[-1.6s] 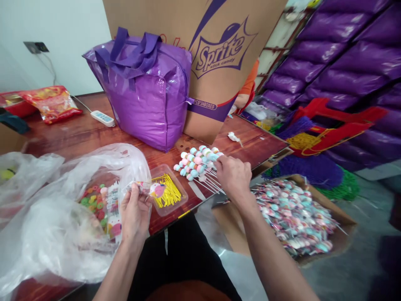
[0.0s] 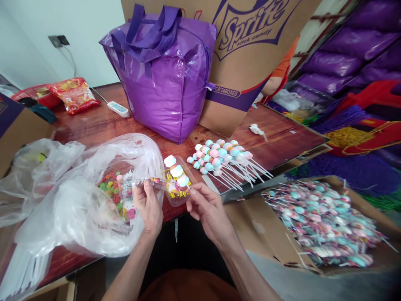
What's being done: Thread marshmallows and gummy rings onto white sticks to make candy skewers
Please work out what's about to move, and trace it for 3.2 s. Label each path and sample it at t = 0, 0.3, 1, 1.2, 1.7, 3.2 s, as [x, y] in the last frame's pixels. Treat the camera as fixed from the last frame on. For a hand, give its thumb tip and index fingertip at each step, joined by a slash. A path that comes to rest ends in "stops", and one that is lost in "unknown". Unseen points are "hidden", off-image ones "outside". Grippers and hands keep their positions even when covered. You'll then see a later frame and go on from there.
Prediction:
clear printed candy wrapper: [159, 184] [163, 185] [167, 185] [155, 180] [154, 178] [159, 178]
marshmallow candy skewer: [179, 174] [175, 181] [192, 167] [191, 173] [187, 188] [182, 189]
left hand: [149, 181]/[151, 184] [159, 183]/[162, 185] unknown
right hand: [190, 189]/[188, 194] [188, 192]/[187, 196] [195, 186]/[195, 189] [199, 189]/[197, 194] [206, 201]/[201, 204] [199, 202]/[196, 204]

